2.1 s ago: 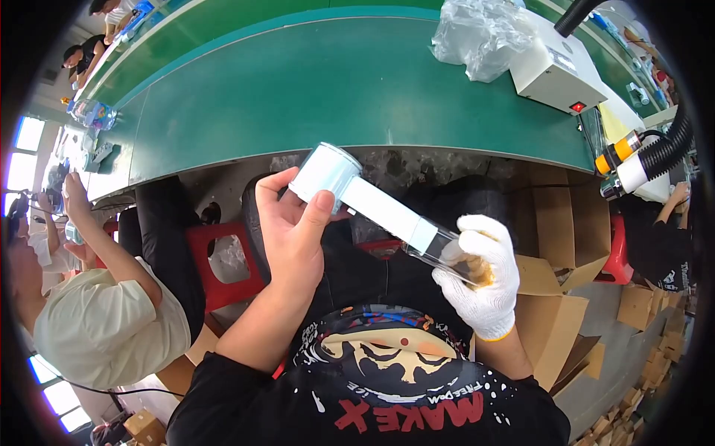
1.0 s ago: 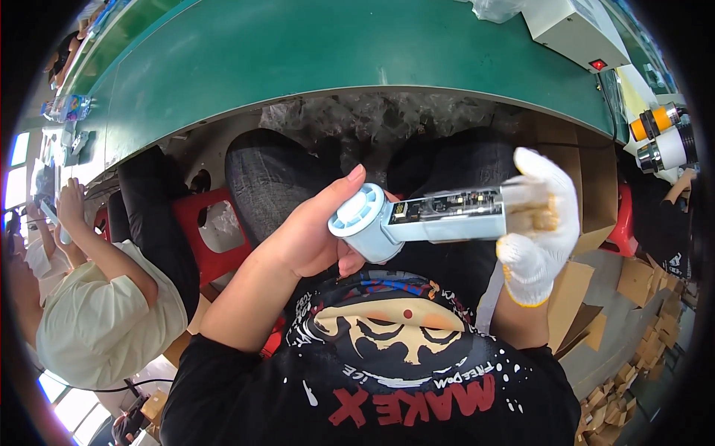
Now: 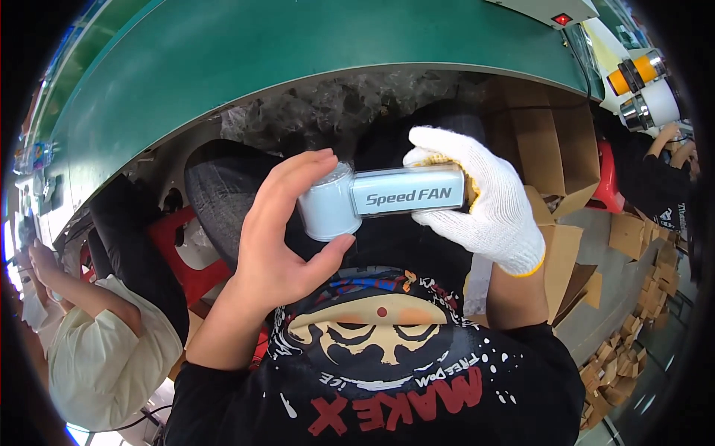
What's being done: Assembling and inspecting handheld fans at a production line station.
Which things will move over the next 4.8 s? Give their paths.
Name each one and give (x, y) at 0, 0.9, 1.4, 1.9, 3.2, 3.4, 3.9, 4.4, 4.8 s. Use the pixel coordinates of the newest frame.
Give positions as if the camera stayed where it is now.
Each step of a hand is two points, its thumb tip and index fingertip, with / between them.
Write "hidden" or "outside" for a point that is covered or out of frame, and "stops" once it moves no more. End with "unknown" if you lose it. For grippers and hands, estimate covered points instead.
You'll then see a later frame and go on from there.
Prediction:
light blue handheld fan: (374, 196) (350, 213) (341, 223) (351, 246) outside hidden hidden hidden hidden
clear plastic handle sleeve: (410, 190) (386, 216) (375, 217) (382, 240) outside hidden hidden hidden hidden
clear plastic handle sleeve: hidden hidden hidden hidden hidden hidden outside (324, 45) (400, 218)
small clear plastic bag: hidden hidden hidden hidden hidden hidden outside (335, 45) (336, 130)
left hand: (331, 236)/(329, 160) (303, 183)/(321, 193) (315, 196)/(339, 197) (327, 233)/(342, 218) outside outside outside (326, 59)/(315, 21) (388, 179)/(391, 156)
right hand: (424, 214)/(416, 137) (407, 185)/(378, 210) (408, 224)/(373, 195) (407, 242)/(393, 214) (342, 149)/(349, 158) (350, 146)/(354, 153) (344, 148)/(348, 153) (341, 150)/(343, 140) (361, 223)/(362, 190)

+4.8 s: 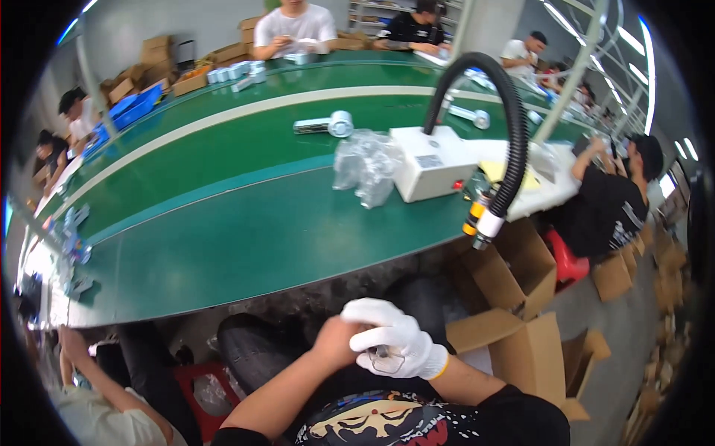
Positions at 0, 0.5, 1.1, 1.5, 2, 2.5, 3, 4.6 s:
clear plastic handle sleeve: (382, 355) (465, 251) (447, 276) (430, 262) (439, 250) (408, 292) (348, 339) (348, 344)
small clear plastic bag: (332, 309) (334, 345) (335, 348) hidden hidden hidden hidden hidden
left hand: (371, 336)/(371, 322) (329, 325)/(321, 306) (328, 327)/(322, 315) (316, 325)/(314, 318) (323, 330)/(319, 323) (339, 331)/(333, 324) (297, 285)/(290, 274) (423, 331)/(458, 300)
right hand: (357, 355)/(355, 333) (488, 252)/(461, 228) (467, 289)/(455, 256) (443, 282)/(448, 250) (459, 273)/(441, 262) (435, 288)/(406, 298) (359, 342)/(346, 344) (345, 346)/(360, 340)

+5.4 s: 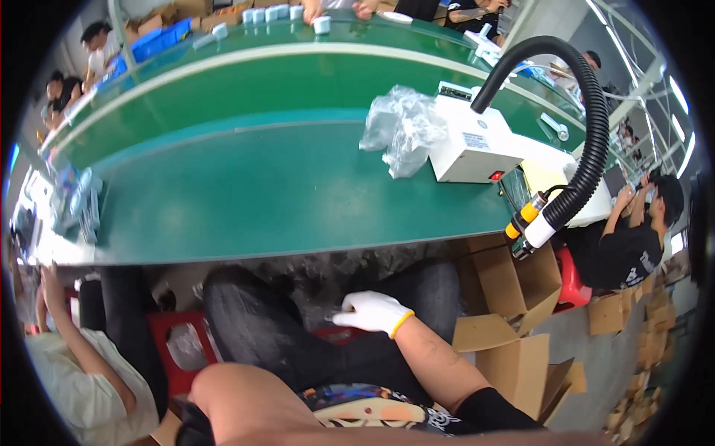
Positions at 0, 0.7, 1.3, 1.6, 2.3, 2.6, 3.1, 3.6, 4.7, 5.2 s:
clear plastic handle sleeve: (337, 316) (331, 316) (327, 310) (328, 302) (324, 304) (326, 303) (328, 305) (328, 306) (336, 305) (335, 305)
left hand: (323, 434)/(344, 342) (299, 307)/(293, 290) (252, 249)/(251, 221) (276, 249)/(281, 220) (255, 265)/(260, 236) (258, 269)/(263, 239) (255, 271)/(260, 241) (254, 272)/(258, 239) (222, 271)/(222, 248) (244, 289)/(242, 273)

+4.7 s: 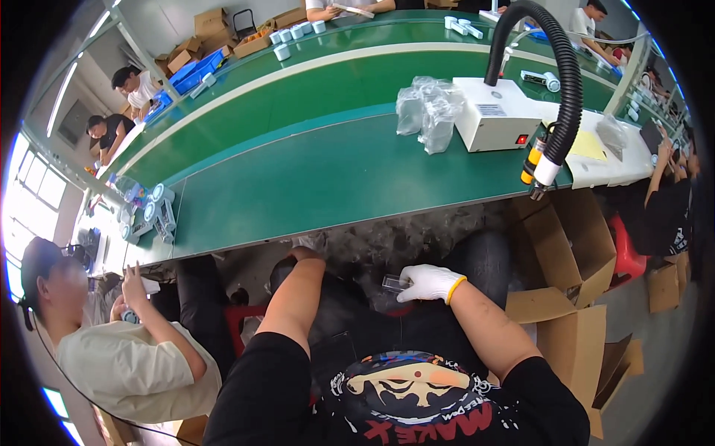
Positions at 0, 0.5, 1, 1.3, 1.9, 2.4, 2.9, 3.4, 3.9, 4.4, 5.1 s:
light blue handheld fan: hidden hidden hidden hidden (233, 205) (233, 205) (233, 205) (255, 204) (280, 180) (456, 28) (445, 42)
left hand: (291, 260)/(290, 242) (312, 277)/(310, 264) (339, 277)/(334, 267) (350, 278)/(343, 269) (344, 258)/(335, 257) (335, 268)/(334, 265) (234, 164)/(233, 148) (246, 191)/(250, 177) (277, 174)/(279, 160) (423, 20)/outside (416, 20)/(414, 3)

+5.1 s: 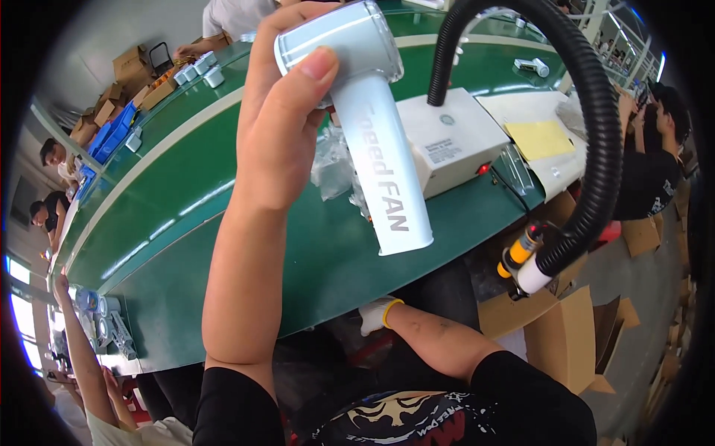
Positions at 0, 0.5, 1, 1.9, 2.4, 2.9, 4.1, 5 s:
clear plastic handle sleeve: hidden hidden hidden hidden (337, 442) outside (313, 415) (309, 415)
light blue handheld fan: (366, 117) (464, 268) (464, 280) (422, 293) (275, 358) (273, 356) (267, 348) (270, 349)
left hand: (306, 57)/(309, 14) (403, 253)/(352, 207) (424, 269)/(379, 232) (364, 284)/(335, 248) (237, 331)/(209, 298) (243, 337)/(213, 302) (252, 335)/(213, 304) (253, 332)/(215, 303)
right hand: (366, 333)/(372, 325) (340, 349)/(339, 343) (341, 343)/(339, 335) (350, 343)/(347, 327) (341, 435)/(329, 412) outside/(335, 412) (324, 424)/(314, 392) (318, 420)/(312, 391)

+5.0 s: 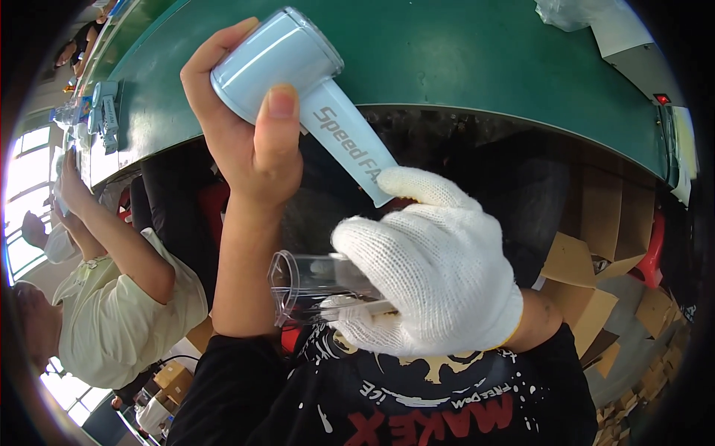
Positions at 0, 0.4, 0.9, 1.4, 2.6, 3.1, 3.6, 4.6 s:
clear plastic handle sleeve: (324, 288) (318, 289) (336, 295) (315, 308) (420, 170) (416, 173) (400, 162) outside
light blue handheld fan: (315, 104) (309, 104) (326, 110) (317, 98) (136, 77) (140, 85) (166, 90) (235, 8)
left hand: (284, 79)/(232, 30) (282, 84)/(232, 30) (302, 92)/(246, 33) (287, 85)/(239, 30) (128, 91)/(130, 112) (116, 108)/(125, 112) (127, 99)/(133, 96) (179, 30)/(182, 25)
right hand: (333, 300)/(351, 244) (331, 310)/(341, 249) (350, 312)/(361, 255) (338, 309)/(347, 260) (421, 188)/(430, 185) (416, 191)/(427, 187) (402, 185)/(408, 169) (402, 30)/outside

